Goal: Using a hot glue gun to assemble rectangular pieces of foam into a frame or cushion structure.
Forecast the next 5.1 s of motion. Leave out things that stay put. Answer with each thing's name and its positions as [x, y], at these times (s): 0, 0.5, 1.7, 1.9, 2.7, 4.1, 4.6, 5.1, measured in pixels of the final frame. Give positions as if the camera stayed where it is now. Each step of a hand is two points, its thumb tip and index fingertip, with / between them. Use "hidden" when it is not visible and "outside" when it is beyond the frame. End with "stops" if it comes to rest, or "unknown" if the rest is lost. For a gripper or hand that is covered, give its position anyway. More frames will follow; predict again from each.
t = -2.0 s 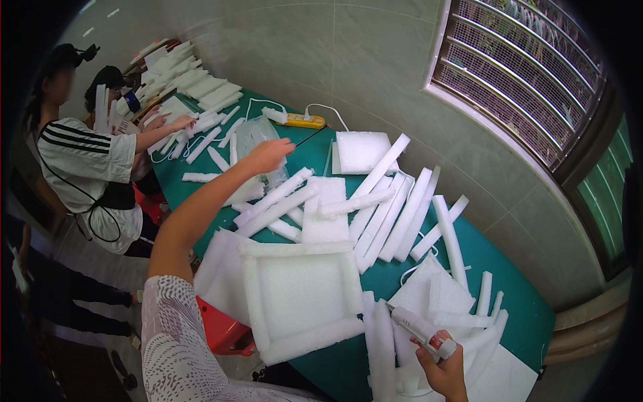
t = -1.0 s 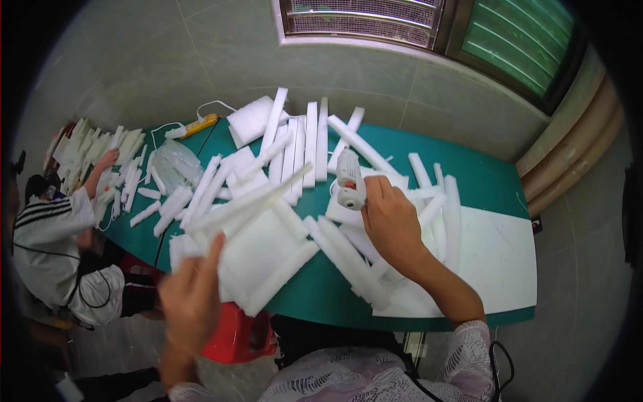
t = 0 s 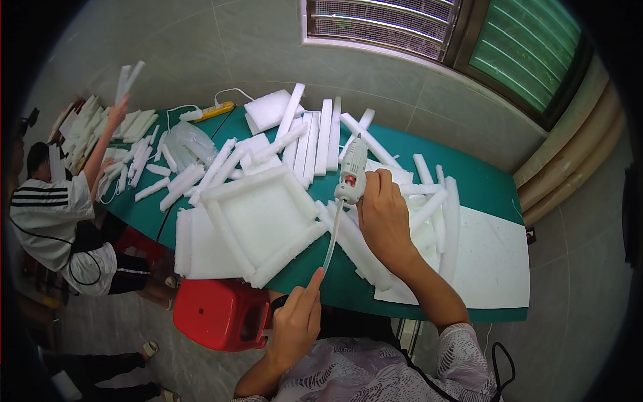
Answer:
white hot glue gun: [353, 172] [351, 172] [302, 257] [297, 265] [294, 259] [321, 241] [374, 213] [373, 216]
long translucent glue stick: [332, 241] [321, 245] [415, 225] [416, 244] [396, 209] [431, 221] [466, 221] [469, 227]
square white foam tray with raised rim: [263, 221] [263, 221] [262, 220] [262, 219] [264, 219] [266, 223] [255, 241] [248, 246]
left hand: [314, 294]/[319, 268] [303, 288]/[305, 261] [233, 255]/[219, 247] [240, 252]/[221, 241] [246, 250]/[225, 238] [234, 231]/[220, 220] [215, 266]/[200, 237] [204, 268]/[193, 242]
right hand: [363, 198]/[368, 183] [361, 198]/[366, 177] [315, 272]/[314, 268] [307, 279]/[313, 276] [303, 275]/[302, 258] [334, 255]/[328, 247] [383, 227]/[368, 224] [376, 233]/[365, 223]

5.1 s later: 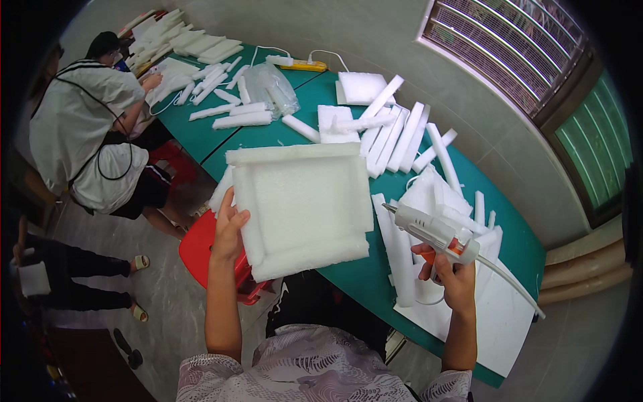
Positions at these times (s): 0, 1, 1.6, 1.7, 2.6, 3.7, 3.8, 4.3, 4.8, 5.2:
white hot glue gun: [438, 234] [428, 205] [434, 205] [436, 205] [437, 211] [458, 215] [458, 216] [457, 217] [453, 217] [442, 223]
long translucent glue stick: [513, 282] [487, 289] [490, 286] [490, 288] [492, 287] [502, 283] [502, 285] [501, 285] [496, 286] [488, 289]
square white foam tray with raised rim: [303, 209] [331, 234] [339, 229] [342, 229] [350, 243] [369, 232] [370, 230] [370, 231] [366, 234] [354, 245]
left hand: [246, 212]/[242, 181] [264, 239]/[263, 191] [268, 228]/[254, 163] [270, 220]/[255, 154] [293, 211]/[292, 174] [313, 323]/[324, 262] [313, 311]/[322, 265] [312, 300]/[323, 264] [300, 325]/[307, 244] [294, 241]/[292, 205]
right hand: [437, 252]/[427, 237] [402, 244]/[409, 213] [403, 238]/[415, 213] [407, 236]/[417, 214] [409, 239]/[418, 218] [439, 225]/[438, 215] [440, 226]/[440, 218] [437, 226]/[439, 218] [434, 229]/[435, 219] [425, 238]/[421, 229]

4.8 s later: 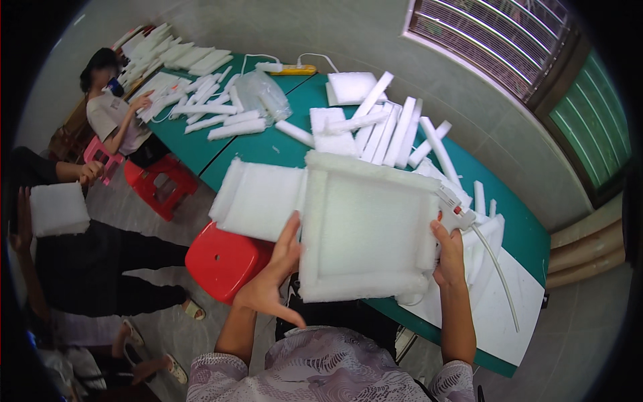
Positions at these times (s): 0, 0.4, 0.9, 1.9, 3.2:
white hot glue gun: [453, 208] [443, 215] [449, 207] [421, 164] [441, 179]
long translucent glue stick: [501, 274] [493, 278] [468, 305] [362, 195] hidden
square white foam tray with raised rim: [368, 231] [357, 243] [266, 227] [260, 229] [395, 259]
left hand: [308, 324]/[309, 244] [297, 243]/[294, 208] [206, 241]/[226, 226] [202, 248]/[219, 233] [282, 213]/[341, 218]
right hand: [435, 222]/[436, 212] [426, 232]/[422, 222] [441, 230]/[447, 216] [418, 172]/[429, 163] [451, 279]/[437, 267]

